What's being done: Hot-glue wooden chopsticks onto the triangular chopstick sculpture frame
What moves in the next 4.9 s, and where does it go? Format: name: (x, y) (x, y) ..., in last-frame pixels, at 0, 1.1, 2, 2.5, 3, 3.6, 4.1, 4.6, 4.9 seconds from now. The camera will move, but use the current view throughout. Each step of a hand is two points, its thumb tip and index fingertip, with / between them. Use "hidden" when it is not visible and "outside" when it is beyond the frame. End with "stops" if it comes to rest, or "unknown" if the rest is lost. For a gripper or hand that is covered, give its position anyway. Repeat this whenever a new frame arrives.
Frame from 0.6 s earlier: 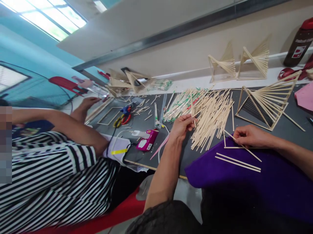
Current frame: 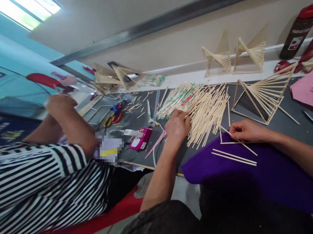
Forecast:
bare wooden chopstick: (238, 140) (237, 139) (238, 140) (237, 140) (238, 140) (237, 139) (238, 140) (238, 133) (236, 135)
bare wooden chopstick: hidden hidden hidden hidden hidden (194, 114) (193, 110) (198, 102) (200, 109)
left hand: (190, 118)/(190, 114) (220, 121)/(217, 110) (213, 118)/(210, 109) (203, 115)/(200, 116) (193, 125)/(189, 127) (192, 123)/(191, 125) (190, 120)/(190, 124) (200, 119)/(200, 119) (208, 127)/(206, 125)
right hand: (233, 138)/(233, 138) (233, 138)/(233, 138) (234, 139)/(233, 139) (234, 138)/(233, 139) (233, 137)/(233, 138) (232, 138)/(233, 138) (233, 138)/(233, 138) (233, 133)/(234, 132) (230, 133)/(232, 132)

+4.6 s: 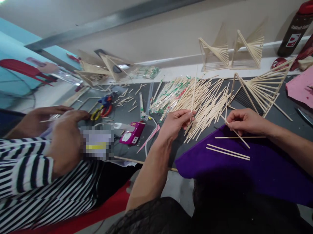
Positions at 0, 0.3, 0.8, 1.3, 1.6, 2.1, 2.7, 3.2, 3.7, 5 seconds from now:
bare wooden chopstick: (233, 129) (231, 131) (242, 130) (242, 127) (236, 129) (236, 113) (234, 113) (230, 111) (226, 112) (228, 112)
bare wooden chopstick: (194, 96) (195, 103) (209, 101) (210, 98) (226, 98) (220, 97) (214, 102) (225, 101) (221, 102) (224, 103)
left hand: (195, 114)/(195, 114) (203, 122)/(202, 120) (218, 122)/(214, 121) (227, 130)/(224, 125) (229, 123)/(226, 120) (230, 127)/(227, 122) (227, 122)/(223, 120) (227, 124)/(227, 121) (223, 124)/(226, 122) (218, 116)/(218, 111)
right hand: (228, 128)/(229, 128) (225, 129)/(227, 127) (230, 120)/(232, 120) (232, 112)/(236, 111) (226, 113)/(232, 112) (229, 107)/(234, 108) (227, 104)/(232, 106) (225, 107)/(226, 107) (222, 108)/(223, 111) (223, 109)/(225, 111)

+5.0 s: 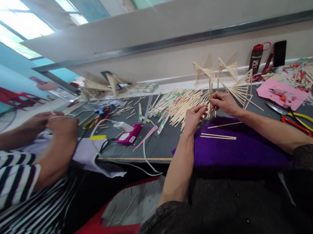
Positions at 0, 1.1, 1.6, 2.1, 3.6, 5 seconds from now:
bare wooden chopstick: (212, 99) (212, 104) (221, 112) (239, 112) (240, 137) (240, 137)
bare wooden chopstick: (210, 98) (210, 102) (216, 109) (206, 101) (223, 96) (223, 97)
left hand: (206, 107)/(206, 107) (195, 116)/(196, 115) (215, 101)/(212, 100) (209, 89)/(206, 90) (213, 87)/(213, 81) (217, 88)/(216, 85)
right hand: (209, 100)/(210, 103) (208, 103)/(212, 105) (216, 110)/(221, 112) (233, 114)/(235, 113) (242, 101)/(237, 103) (241, 108)/(239, 113)

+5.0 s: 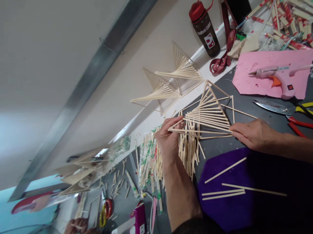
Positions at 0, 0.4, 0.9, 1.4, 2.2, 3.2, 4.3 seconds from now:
bare wooden chopstick: (201, 131) (200, 130) (197, 130) (198, 130) (211, 141) (210, 159) (201, 180)
left hand: (184, 122)/(181, 117) (183, 121)/(181, 117) (184, 120)/(180, 116) (183, 119)/(180, 116) (188, 144)/(190, 139) (190, 179)/(187, 168) (180, 182)/(182, 178)
right hand: (233, 133)/(233, 135) (233, 132)/(231, 132) (237, 133)/(232, 128) (237, 133)/(234, 131) (236, 135)/(237, 133) (237, 144)/(238, 144) (197, 193)/(205, 189)

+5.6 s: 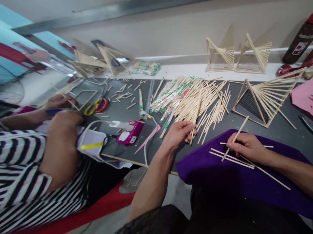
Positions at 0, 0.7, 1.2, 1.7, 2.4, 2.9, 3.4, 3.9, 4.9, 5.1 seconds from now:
bare wooden chopstick: (235, 138) (238, 135) (251, 112) (243, 104) (237, 103) (238, 103) (244, 113) stops
bare wooden chopstick: (196, 120) (198, 107) (249, 106) (238, 101) (234, 105) (234, 107) (254, 159) (235, 152) (200, 119) (200, 109)
left hand: (198, 126)/(196, 128) (201, 127)/(200, 127) (232, 131)/(233, 132) (233, 121)/(234, 122) (232, 122)/(232, 125) (231, 120)/(230, 123) (228, 160)/(230, 158) (209, 151)/(212, 153) (203, 133)/(200, 136) (210, 129)/(208, 130)
right hand: (227, 145)/(229, 150) (229, 140)/(231, 146) (240, 119)/(234, 114) (236, 112)/(237, 119) (232, 115)/(233, 121) (233, 115)/(233, 122) (236, 118)/(233, 121) (235, 119)/(234, 122) (236, 119)/(235, 123) (237, 117)/(235, 120)

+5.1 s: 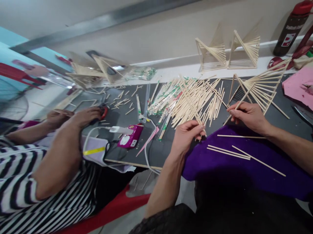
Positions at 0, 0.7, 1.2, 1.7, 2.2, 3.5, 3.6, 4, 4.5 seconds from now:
bare wooden chopstick: (237, 107) (226, 107) (223, 105) (236, 107) (235, 105) (237, 109) (237, 110) stops
bare wooden chopstick: (193, 106) (221, 106) (220, 104) (198, 119) (242, 150) stops
left hand: (205, 125)/(204, 126) (224, 119)/(225, 119) (224, 119)/(224, 118) (197, 121)/(199, 121) (213, 151)/(216, 149) (192, 118)/(191, 119) (195, 118)/(194, 120) (195, 116)/(195, 117) (193, 113)/(190, 116)

